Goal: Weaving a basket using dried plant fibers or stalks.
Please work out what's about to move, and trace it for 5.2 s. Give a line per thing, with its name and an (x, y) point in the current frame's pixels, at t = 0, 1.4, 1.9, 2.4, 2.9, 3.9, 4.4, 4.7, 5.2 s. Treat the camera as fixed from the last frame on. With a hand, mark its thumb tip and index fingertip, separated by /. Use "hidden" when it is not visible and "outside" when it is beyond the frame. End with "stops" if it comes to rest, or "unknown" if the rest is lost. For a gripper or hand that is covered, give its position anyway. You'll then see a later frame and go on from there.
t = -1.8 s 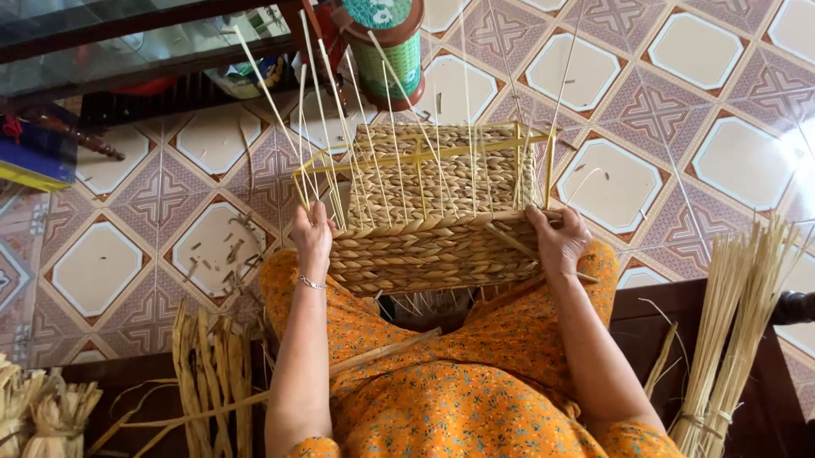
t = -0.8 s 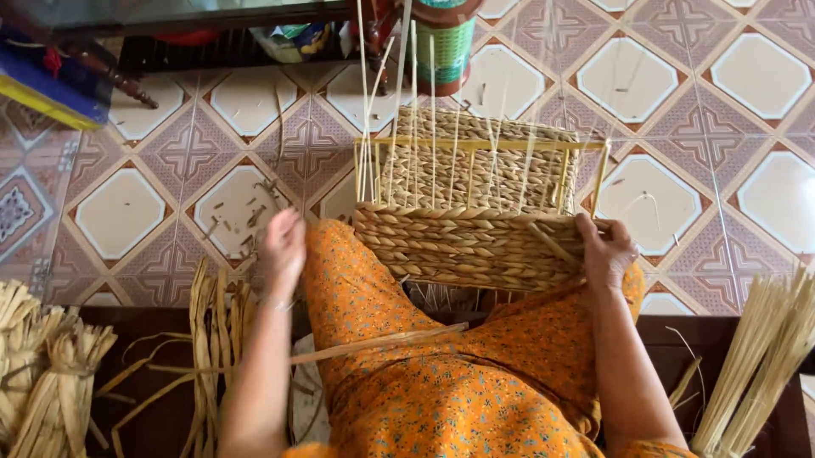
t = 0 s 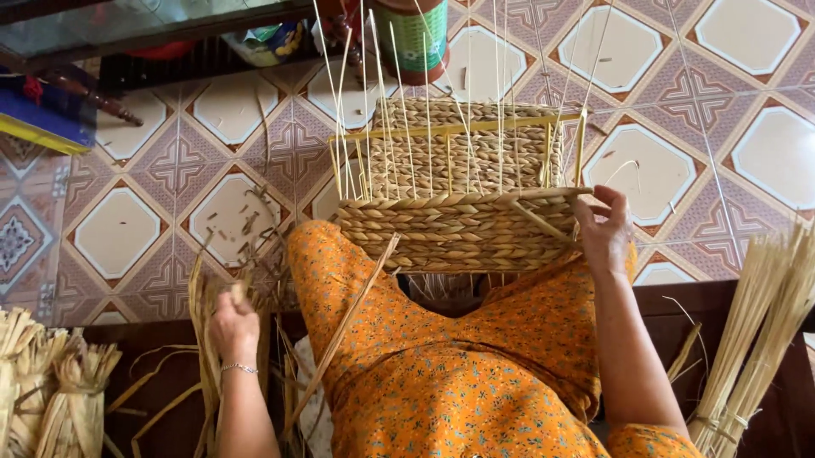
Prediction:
dried fiber strand: (341, 328) (713, 201) (624, 201) (635, 225) (587, 201) (630, 282) (629, 274) (604, 254) (619, 272)
left hand: (241, 300)/(236, 300) (517, 196)/(516, 182) (516, 205)/(517, 193) (516, 180)/(514, 176) (520, 187)/(534, 183) (539, 194)/(533, 189) (536, 192)/(533, 190) (522, 193)/(525, 195) (532, 181)/(532, 167)
right hand: (577, 200)/(595, 190) (706, 133)/(709, 128) (531, 197)/(542, 195) (546, 202)/(557, 198) (566, 206)/(576, 203) (594, 178)/(596, 174) (686, 171)/(691, 149) (539, 198)/(566, 192) (572, 204)/(582, 195)

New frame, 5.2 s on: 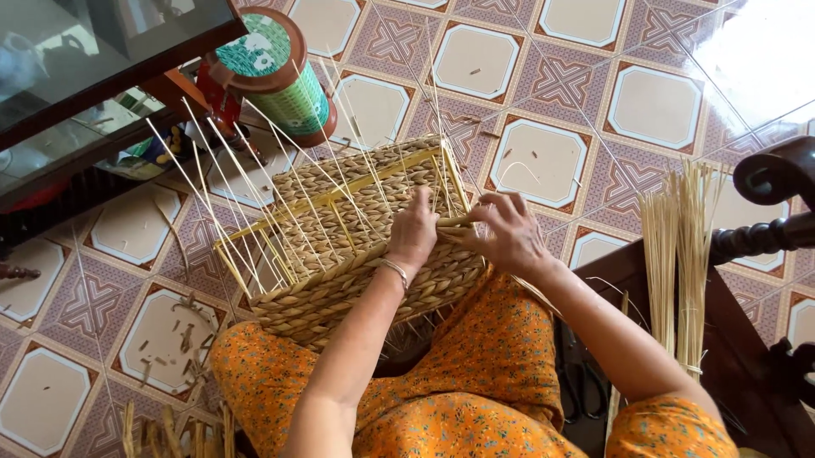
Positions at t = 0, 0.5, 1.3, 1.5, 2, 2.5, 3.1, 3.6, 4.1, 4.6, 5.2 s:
dried fiber strand: (522, 280) (493, 228) (568, 194) (580, 186) (483, 223) (535, 209) hidden hidden hidden hidden hidden
left hand: (436, 209)/(429, 197) (442, 230)/(453, 214) (451, 226)/(446, 220) (446, 230)/(440, 229) (433, 205)/(431, 197) (429, 201)/(424, 196) (443, 206)/(441, 200) (448, 213)/(451, 219) (471, 218)/(471, 204) (451, 206)/(448, 205) (454, 212)/(452, 212)
right hand: (467, 226)/(474, 213) (468, 221)/(466, 221) (464, 217)/(469, 221) (453, 222)/(478, 216) (491, 233)/(475, 215) (460, 225)/(453, 216) (470, 203)/(463, 194) (467, 184)/(457, 192) (470, 215)/(473, 220) (469, 217)/(468, 217) (466, 197)/(467, 195)

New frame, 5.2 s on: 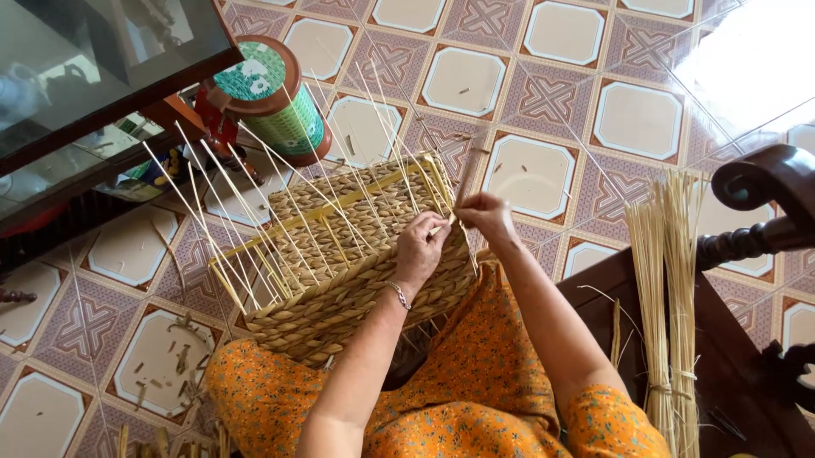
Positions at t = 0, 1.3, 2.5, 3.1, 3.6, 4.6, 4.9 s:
woven basket on yellow frame: (349, 257) (356, 260) (356, 255) (367, 259) (364, 260) (360, 261) (354, 255)
dried fiber strand: hidden hidden hidden hidden outside (372, 269) (385, 262)
left hand: (449, 225)/(446, 225) (419, 254)/(414, 244) (244, 353)/(256, 351) unknown
right hand: (460, 210)/(461, 208) (462, 207)/(455, 204) (469, 224)/(460, 221) (470, 223)/(462, 220) (473, 225)/(467, 215) (470, 199)/(461, 199) (469, 195)/(476, 199)

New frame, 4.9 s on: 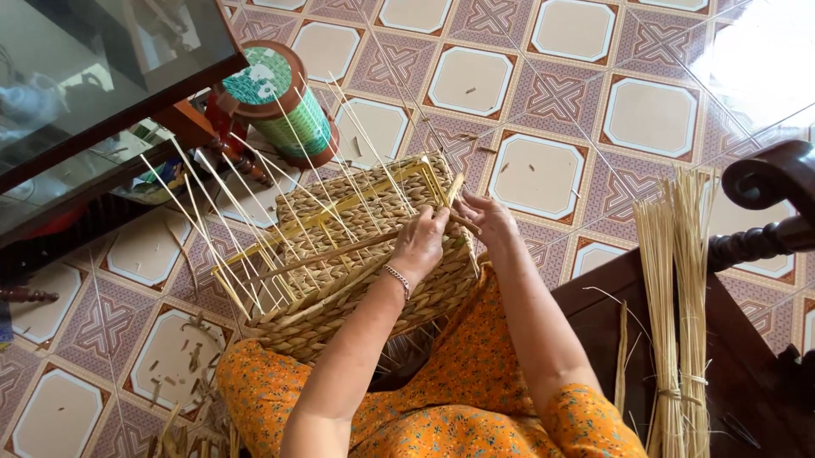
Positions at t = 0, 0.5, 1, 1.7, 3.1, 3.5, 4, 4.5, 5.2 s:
dried fiber strand: (382, 261) (465, 211) (484, 202) (450, 244) (374, 200) (411, 242) (404, 240) (343, 212) (410, 310)
left hand: (429, 231)/(445, 209) (408, 240)/(410, 232) (419, 230)/(417, 226) (429, 238)/(416, 247) (399, 239)/(397, 214) (385, 256)/(390, 251) (397, 263)/(402, 257) (408, 244)/(412, 236) (420, 248)/(423, 240)
right hand: (465, 194)/(474, 198) (530, 192)/(528, 195) (483, 202)/(476, 196) (450, 223)/(444, 215) (430, 231)/(429, 229) (430, 212)/(436, 219) (425, 230)/(415, 226) (426, 225)/(424, 225) (418, 232)/(420, 232)

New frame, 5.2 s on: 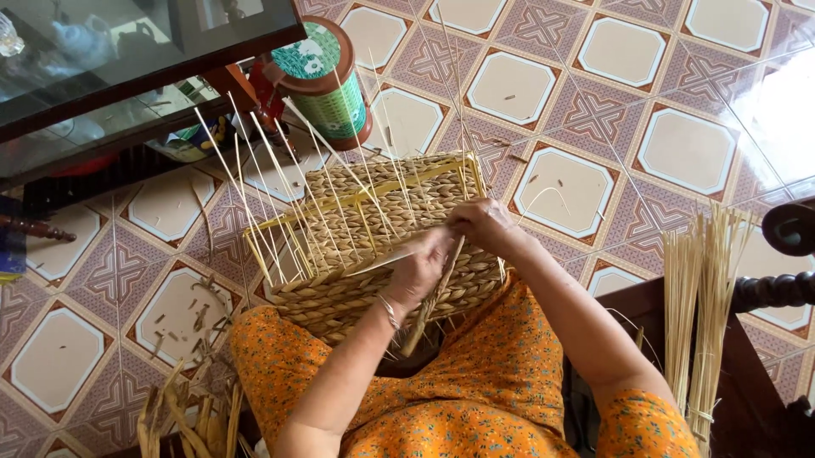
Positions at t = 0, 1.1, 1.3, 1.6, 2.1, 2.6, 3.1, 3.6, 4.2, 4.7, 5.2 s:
woven basket on yellow frame: (379, 244) (383, 239) (386, 238) (381, 239) (383, 240) (381, 236) (384, 238) (387, 238) (389, 241) (393, 233) (404, 221)
dried fiber strand: (427, 299) (390, 234) (400, 198) (408, 201) (407, 236) (403, 238) (369, 267) (360, 212) (430, 278) hidden hidden
left hand: (450, 239)/(455, 232) (421, 228)/(416, 219) (426, 227)/(427, 230) (422, 218)/(425, 228) (382, 234)/(391, 228) (438, 284)/(425, 241) (407, 221)/(408, 215) (415, 220)/(421, 233) (376, 236)/(377, 235) (362, 255)/(350, 260) (195, 394)/(203, 389)
right hand: (448, 223)/(450, 224) (440, 230)/(439, 223) (445, 220)/(445, 220) (446, 216)/(445, 216) (432, 227)/(437, 226) (431, 215)/(437, 216) (427, 230)/(430, 224) (436, 224)/(435, 222) (427, 224)/(434, 227) (444, 218)/(443, 208) (447, 197)/(451, 195)

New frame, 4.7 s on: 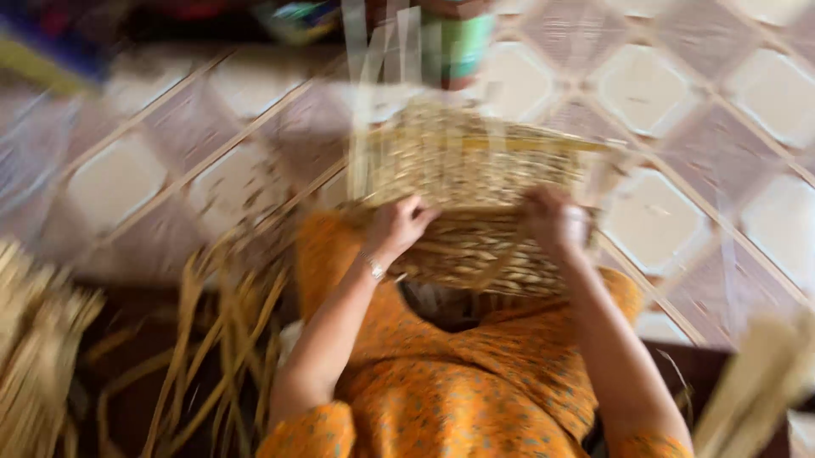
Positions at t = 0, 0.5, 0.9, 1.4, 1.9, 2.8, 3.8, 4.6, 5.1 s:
dried fiber strand: hidden (188, 372) (198, 362) (261, 316) (395, 231) (393, 227) (454, 299) (440, 310) (448, 308)
left hand: (437, 210)/(423, 210) (225, 276)/(233, 275) (237, 278)/(223, 276) (328, 236)/(331, 244) (514, 215)/(510, 210) (488, 219)/(488, 209) (501, 214)/(501, 195) (461, 224)/(451, 226) (482, 190)/(482, 189)
right hand: (528, 206)/(531, 196) (538, 186)/(543, 186) (541, 193)/(548, 195) (540, 206)/(540, 199) (534, 223)/(540, 222) (507, 213)/(507, 201) (502, 211)/(504, 215) (509, 196)/(518, 185) (509, 217)/(513, 204)

